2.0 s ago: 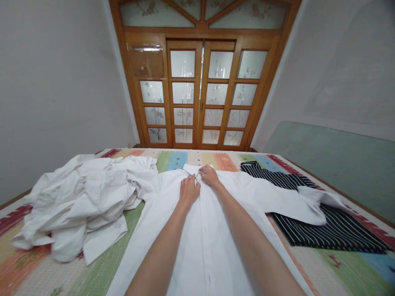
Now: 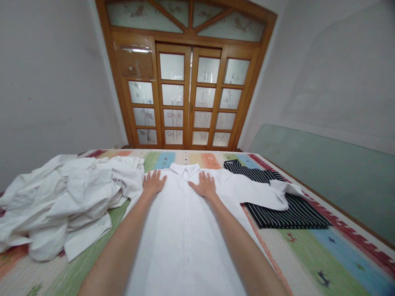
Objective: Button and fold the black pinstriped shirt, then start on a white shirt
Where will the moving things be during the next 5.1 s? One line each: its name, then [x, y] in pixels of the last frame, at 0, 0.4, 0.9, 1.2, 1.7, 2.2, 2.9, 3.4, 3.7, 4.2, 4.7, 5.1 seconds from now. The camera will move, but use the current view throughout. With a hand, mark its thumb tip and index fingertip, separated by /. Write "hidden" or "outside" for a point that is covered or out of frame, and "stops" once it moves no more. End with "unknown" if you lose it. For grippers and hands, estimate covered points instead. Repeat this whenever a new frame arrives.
left hand: [165, 176]/[159, 171] [162, 176]/[158, 171] [159, 176]/[157, 171] [163, 178]/[164, 173] [167, 178]/[166, 172] [171, 176]/[172, 173] [175, 177]/[173, 170] [173, 177]/[172, 172] [175, 186]/[171, 177] [174, 190]/[168, 182] [171, 191]/[175, 190] [186, 195]/[188, 197]
right hand: [189, 182]/[201, 173] [196, 178]/[208, 172] [200, 175]/[209, 171] [198, 176]/[198, 172] [194, 174]/[200, 169] [196, 175]/[195, 174] [195, 175]/[195, 171] [195, 175]/[199, 170] [192, 176]/[200, 169] [190, 189]/[193, 184] [189, 193]/[188, 196] [192, 193]/[190, 197]

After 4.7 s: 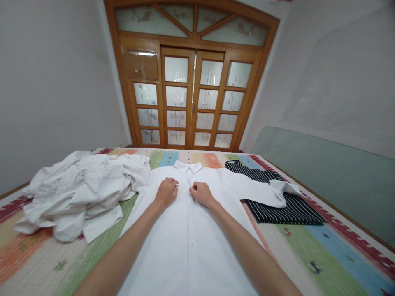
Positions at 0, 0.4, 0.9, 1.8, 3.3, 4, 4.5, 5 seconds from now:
left hand: [176, 187]/[179, 186] [189, 191]/[191, 193] [187, 191]/[190, 193] [190, 192]/[190, 192] [188, 192]/[189, 194] [190, 192]/[188, 189] [184, 191]/[184, 186] [173, 186]/[170, 180]

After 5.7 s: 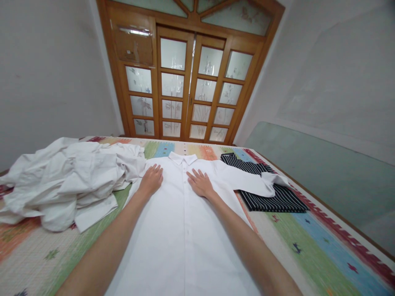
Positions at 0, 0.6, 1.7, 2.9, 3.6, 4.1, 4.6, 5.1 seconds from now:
white button-up shirt: [186, 207] [186, 207] [186, 207] [186, 207] [183, 215] stops
left hand: [161, 175]/[163, 171] [186, 198]/[188, 187] [182, 194]/[184, 185] [168, 205]/[170, 194] [174, 204]/[182, 206] [179, 202]/[188, 203] [185, 204]/[188, 205] [185, 202]/[188, 204]
right hand: [188, 180]/[187, 173] [186, 176]/[183, 169] [182, 175]/[180, 168] [198, 295]/outside [186, 202]/[187, 208] [184, 201]/[190, 208] [191, 203]/[192, 206] [190, 204]/[192, 206]

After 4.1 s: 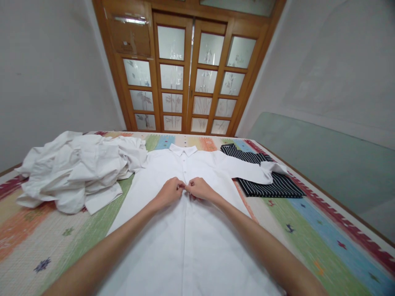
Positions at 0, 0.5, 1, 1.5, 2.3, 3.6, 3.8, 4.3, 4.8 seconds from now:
left hand: [179, 189]/[187, 190] [185, 190]/[188, 192] [185, 189]/[187, 191] [189, 190]/[185, 189] [191, 187]/[188, 195] [185, 191]/[187, 195] [185, 191]/[187, 193] stops
right hand: [184, 188]/[190, 194] [190, 190]/[192, 192] [189, 190]/[191, 192] [190, 187]/[192, 194] [190, 182]/[190, 192] [189, 191]/[190, 194] stops

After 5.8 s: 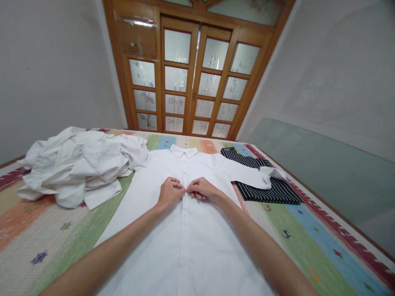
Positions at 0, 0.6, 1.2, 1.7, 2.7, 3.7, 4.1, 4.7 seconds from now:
left hand: [184, 190]/[184, 191] [181, 190]/[182, 191] [178, 206]/[184, 196] [180, 224]/[186, 221] [174, 217]/[179, 223] [184, 221]/[189, 223] [184, 219]/[187, 222] [189, 219]/[187, 221]
right hand: [188, 191]/[189, 194] [188, 189]/[188, 190] [186, 208]/[183, 202] outside [180, 216]/[188, 216] [193, 218]/[191, 220] stops

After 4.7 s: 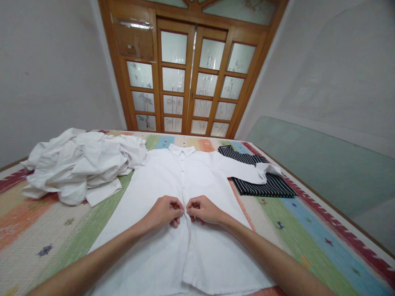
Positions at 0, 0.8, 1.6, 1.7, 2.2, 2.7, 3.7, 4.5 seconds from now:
left hand: [186, 212]/[185, 214] [184, 212]/[183, 216] [184, 212]/[183, 215] [183, 213]/[183, 215] [184, 212]/[181, 215] [182, 212]/[179, 206] [171, 185]/[167, 174] [184, 183]/[184, 173]
right hand: [189, 213]/[188, 216] [185, 217]/[186, 216] [187, 217]/[186, 214] [187, 217]/[186, 214] [188, 213]/[187, 213] [185, 211]/[185, 211] [170, 245]/[164, 214] [197, 204]/[191, 200]

